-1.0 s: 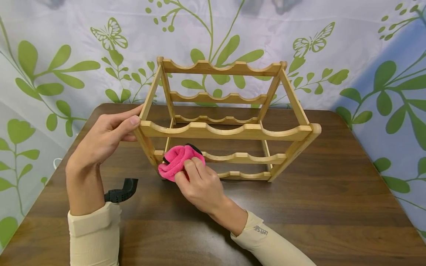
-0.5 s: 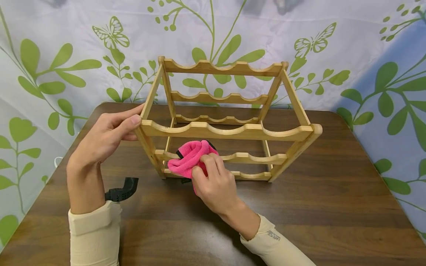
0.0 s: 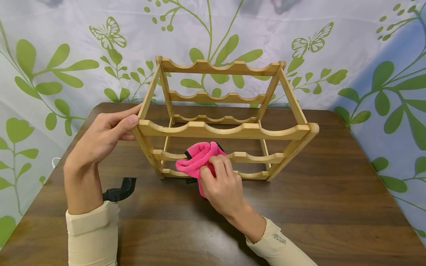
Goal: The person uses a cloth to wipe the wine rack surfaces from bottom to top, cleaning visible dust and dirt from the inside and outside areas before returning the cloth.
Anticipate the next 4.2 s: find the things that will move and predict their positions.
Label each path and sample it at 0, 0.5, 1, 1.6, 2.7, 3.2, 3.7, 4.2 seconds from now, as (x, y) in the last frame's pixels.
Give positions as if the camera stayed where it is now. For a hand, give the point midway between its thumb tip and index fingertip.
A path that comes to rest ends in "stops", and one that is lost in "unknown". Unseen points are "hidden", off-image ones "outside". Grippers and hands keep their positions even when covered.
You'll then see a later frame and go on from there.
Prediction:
pink cloth with black trim: (200, 161) (210, 162) (218, 163) (235, 162) (263, 164) (219, 169) (174, 147) (193, 152)
right hand: (207, 171) (214, 171) (224, 170) (242, 171) (268, 172) (225, 180) (172, 160) (195, 157)

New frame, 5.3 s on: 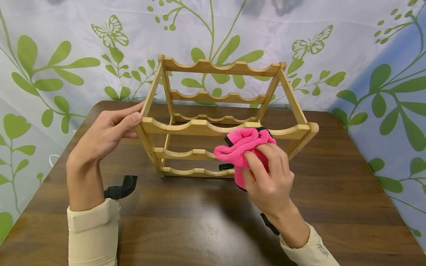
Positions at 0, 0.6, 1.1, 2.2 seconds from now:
pink cloth with black trim: (246, 151) (248, 178) (248, 203) hidden
right hand: (248, 155) (257, 175) (253, 189) unknown

